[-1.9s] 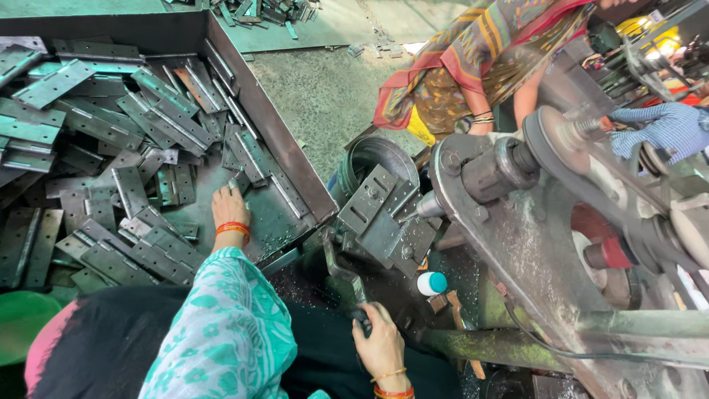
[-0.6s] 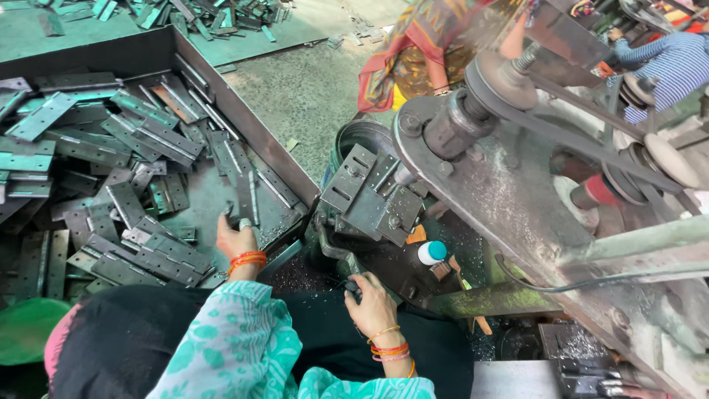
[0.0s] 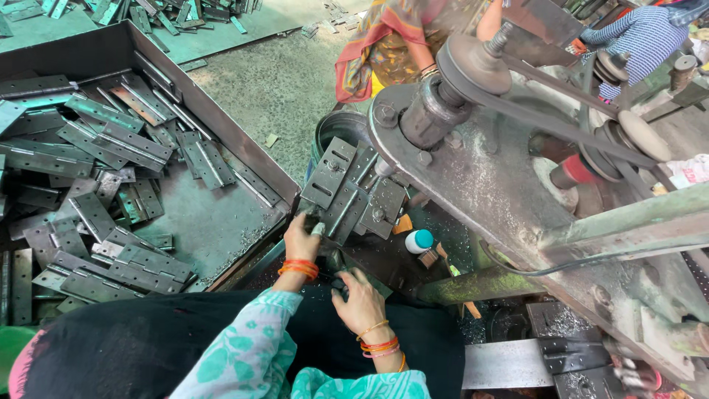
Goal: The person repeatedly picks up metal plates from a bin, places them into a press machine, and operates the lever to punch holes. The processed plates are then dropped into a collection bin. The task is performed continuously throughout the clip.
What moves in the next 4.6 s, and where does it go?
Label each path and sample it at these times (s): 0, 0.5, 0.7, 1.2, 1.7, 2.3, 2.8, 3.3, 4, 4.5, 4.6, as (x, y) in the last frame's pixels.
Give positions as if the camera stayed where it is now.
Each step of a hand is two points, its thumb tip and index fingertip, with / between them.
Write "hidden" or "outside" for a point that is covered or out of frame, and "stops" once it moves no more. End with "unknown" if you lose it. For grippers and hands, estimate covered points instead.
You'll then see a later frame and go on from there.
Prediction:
steel hinge plate: (345, 208) (356, 191) (359, 186) (359, 186) (360, 186) (361, 184) (362, 180) (368, 173) (368, 166) (363, 173) (359, 186)
bent metal lever with black grip: (337, 262) (340, 262) (339, 276) (339, 263) (339, 262) (340, 261) (337, 278) (339, 275) (335, 281) (337, 261) (339, 261)
left hand: (319, 228)/(310, 211) (335, 223)/(341, 211) (337, 222)/(342, 209) (340, 213)/(342, 205) (342, 209)/(343, 204) (345, 209)/(345, 204) (345, 208)/(346, 203) (355, 198)/(357, 192) (353, 194)/(354, 186) (351, 200)/(349, 196) (343, 216)/(339, 214)
right hand: (333, 292)/(338, 276) (332, 297)/(340, 273) (329, 313)/(336, 289) (332, 297)/(340, 277) (332, 293)/(340, 272) (334, 294)/(341, 275) (325, 319)/(331, 297) (331, 309)/(336, 286) (324, 317)/(330, 294) (333, 291)/(340, 271) (334, 292)/(341, 274)

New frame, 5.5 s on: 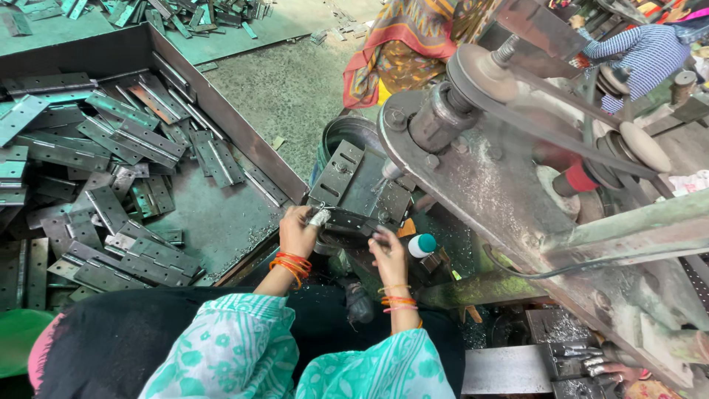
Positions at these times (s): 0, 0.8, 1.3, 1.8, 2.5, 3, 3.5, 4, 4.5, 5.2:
steel hinge plate: (349, 223) (359, 201) (360, 196) (369, 182) (370, 172) (375, 164) stops
steel hinge plate: (266, 186) (266, 186) (266, 186) (266, 186) (266, 186) (266, 186) (266, 186) (264, 179) (283, 178) (365, 202)
bent metal lever with black grip: (346, 266) (347, 268) (339, 276) (343, 276) (341, 275) (341, 281) (343, 260) (344, 257) (340, 261) (342, 264)
left hand: (320, 220)/(316, 212) (340, 230)/(343, 218) (340, 222)/(343, 212) (350, 209)/(352, 200) (353, 209)/(355, 201) (362, 190)/(361, 185) (281, 189)/(265, 174) (272, 199)/(252, 192) (290, 213)/(282, 204) (345, 230)/(350, 214)
right hand: (370, 243)/(376, 230) (351, 253)/(355, 237) (329, 313)/(337, 286) (328, 313)/(335, 290) (330, 312)/(336, 290) (326, 310)/(333, 288) (339, 284)/(345, 267) (341, 280)/(346, 266) (336, 285)/(341, 272) (335, 287)/(344, 270)

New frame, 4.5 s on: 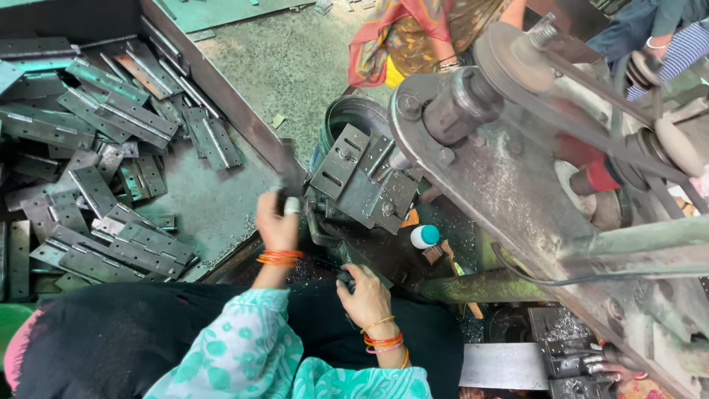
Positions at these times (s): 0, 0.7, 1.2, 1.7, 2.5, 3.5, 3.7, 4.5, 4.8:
steel hinge plate: (289, 172) (380, 202) (375, 172) (378, 172) (410, 184) (414, 175) (411, 173) (412, 175) (406, 205)
bent metal lever with black grip: (343, 255) (346, 259) (343, 270) (343, 257) (347, 257) (346, 263) (349, 245) (348, 253) (350, 252)
left hand: (293, 203)/(284, 193) (349, 222)/(355, 206) (354, 216)/(362, 206) (347, 214)/(362, 204) (351, 201)/(350, 192) (362, 194)/(360, 181) (359, 188)/(361, 178) (359, 189)/(359, 180) (337, 227)/(336, 220)
right hand: (339, 282)/(344, 268) (338, 283)/(348, 266) (332, 307)/(338, 283) (336, 292)/(345, 273) (333, 298)/(342, 277) (329, 299)/(338, 277) (334, 282)/(344, 265) stops

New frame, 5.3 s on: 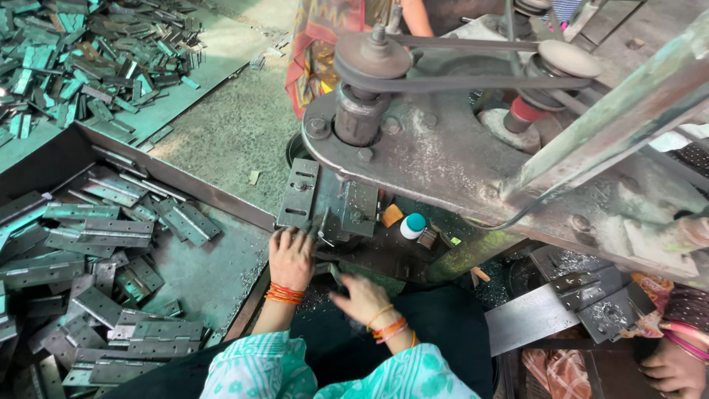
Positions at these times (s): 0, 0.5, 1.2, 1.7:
steel hinge plate: (322, 225) (348, 220) (325, 213) (327, 200)
left hand: (308, 246)/(310, 227) (314, 224)/(313, 210) (316, 245)/(317, 231) (316, 236)/(319, 223)
right hand: (332, 294)/(340, 275) (369, 231)/(370, 227) (333, 280)/(333, 256) (332, 326)/(333, 299)

